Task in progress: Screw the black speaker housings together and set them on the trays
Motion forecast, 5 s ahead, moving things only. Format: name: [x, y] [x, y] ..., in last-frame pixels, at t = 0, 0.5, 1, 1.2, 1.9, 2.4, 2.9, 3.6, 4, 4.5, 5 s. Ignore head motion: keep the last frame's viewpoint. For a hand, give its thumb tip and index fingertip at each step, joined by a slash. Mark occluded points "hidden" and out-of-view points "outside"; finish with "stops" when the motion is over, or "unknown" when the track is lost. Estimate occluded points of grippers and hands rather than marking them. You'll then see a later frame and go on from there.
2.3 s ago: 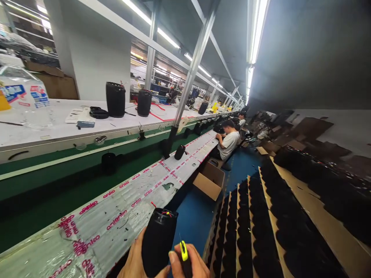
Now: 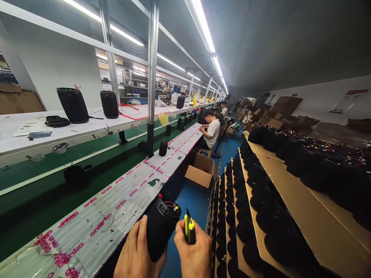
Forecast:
black cylindrical speaker housing: [161, 227] [162, 228] [159, 228] [159, 226] [157, 223] [159, 225] [161, 225] [154, 222] [158, 224] [158, 223] [155, 221]
yellow and black utility knife: [190, 228] [193, 230] [192, 236] [192, 239] [197, 239] [186, 228] [188, 233] [189, 244] [182, 234] [184, 239] [185, 240]
left hand: [154, 237]/[145, 216] [156, 239]/[147, 217] [157, 238]/[145, 215] [157, 238]/[145, 215] [158, 234]/[143, 212] [155, 235]/[145, 215] [158, 236]/[147, 214] [156, 235]/[140, 212] [159, 232]/[144, 214] stops
right hand: [181, 225]/[178, 230] [183, 228]/[179, 231] [181, 234]/[178, 237] [181, 237]/[178, 240] [184, 233]/[183, 231] [180, 224]/[175, 230] [181, 230]/[177, 236] [180, 240]/[176, 245] [174, 229]/[171, 230] [179, 238]/[174, 243] unknown

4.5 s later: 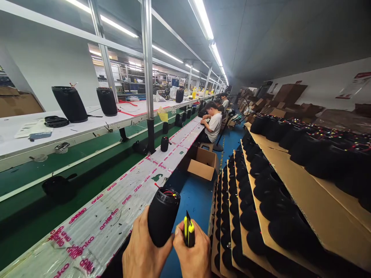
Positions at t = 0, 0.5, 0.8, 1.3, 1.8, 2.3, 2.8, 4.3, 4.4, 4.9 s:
yellow and black utility knife: [189, 230] [189, 230] [189, 231] [188, 232] [190, 232] [187, 234] [188, 235] [190, 243] [191, 241] [185, 231]

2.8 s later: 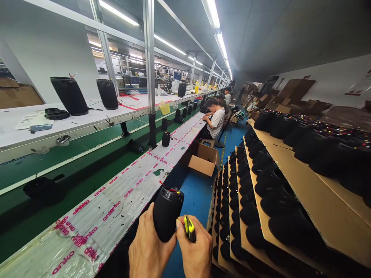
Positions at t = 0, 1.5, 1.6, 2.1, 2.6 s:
yellow and black utility knife: [190, 229] [192, 237] [193, 234] [187, 224] [188, 227]
right hand: [183, 221]/[179, 223] [184, 230]/[181, 234] [183, 226]/[179, 228] [183, 221]/[178, 225] [182, 223]/[177, 228]

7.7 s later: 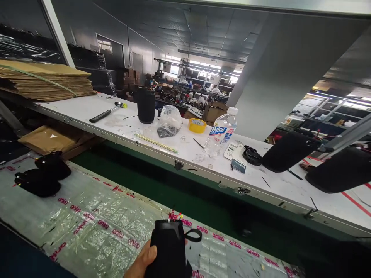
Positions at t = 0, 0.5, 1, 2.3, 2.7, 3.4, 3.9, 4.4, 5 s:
black cylindrical speaker housing: hidden [156, 265] outside outside outside outside outside outside outside

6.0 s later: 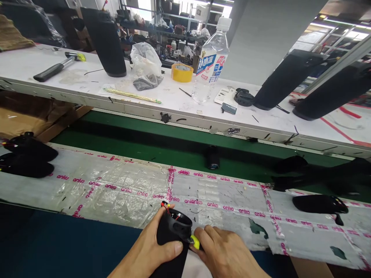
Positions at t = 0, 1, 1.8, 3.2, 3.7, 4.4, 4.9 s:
black cylindrical speaker housing: [173, 242] [169, 239] [169, 238] [164, 238] [162, 235] [165, 239] [168, 243]
yellow and black utility knife: [195, 242] [193, 240] [192, 241] [186, 239] [180, 237] [184, 234] [186, 238]
left hand: [179, 242]/[173, 204] [176, 236]/[171, 206] [177, 239]/[168, 204] [172, 230]/[162, 206] [169, 225]/[159, 206] [171, 226]/[162, 204] [175, 230]/[164, 206]
right hand: [196, 244]/[197, 239] [194, 238]/[194, 240] [196, 245]/[196, 241] [194, 246]/[192, 238] [192, 245]/[188, 241] [188, 238]/[188, 235] [190, 241]/[190, 239]

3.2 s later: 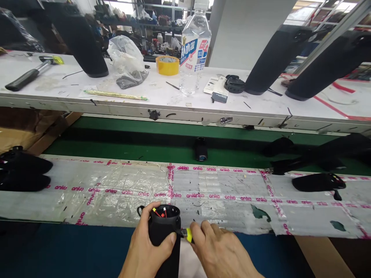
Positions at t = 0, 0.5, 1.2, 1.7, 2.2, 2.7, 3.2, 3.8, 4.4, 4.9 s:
yellow and black utility knife: [188, 235] [182, 233] [186, 231] [189, 234] [187, 238] [184, 234] [187, 230] [189, 229] [185, 229] [178, 231]
left hand: [171, 228]/[161, 206] [169, 224]/[158, 206] [170, 225]/[162, 204] [175, 228]/[164, 205] [174, 229]/[163, 208] [172, 222]/[162, 204] [173, 223]/[163, 203] [176, 225]/[165, 205] [173, 223]/[162, 206] [166, 219]/[155, 205]
right hand: [197, 240]/[193, 234] [195, 240]/[190, 236] [191, 233]/[190, 231] [193, 236]/[192, 234] [198, 244]/[193, 236] [188, 237]/[190, 235] [198, 232]/[192, 229] [204, 236]/[195, 223] [204, 235]/[192, 226] [190, 236]/[179, 225]

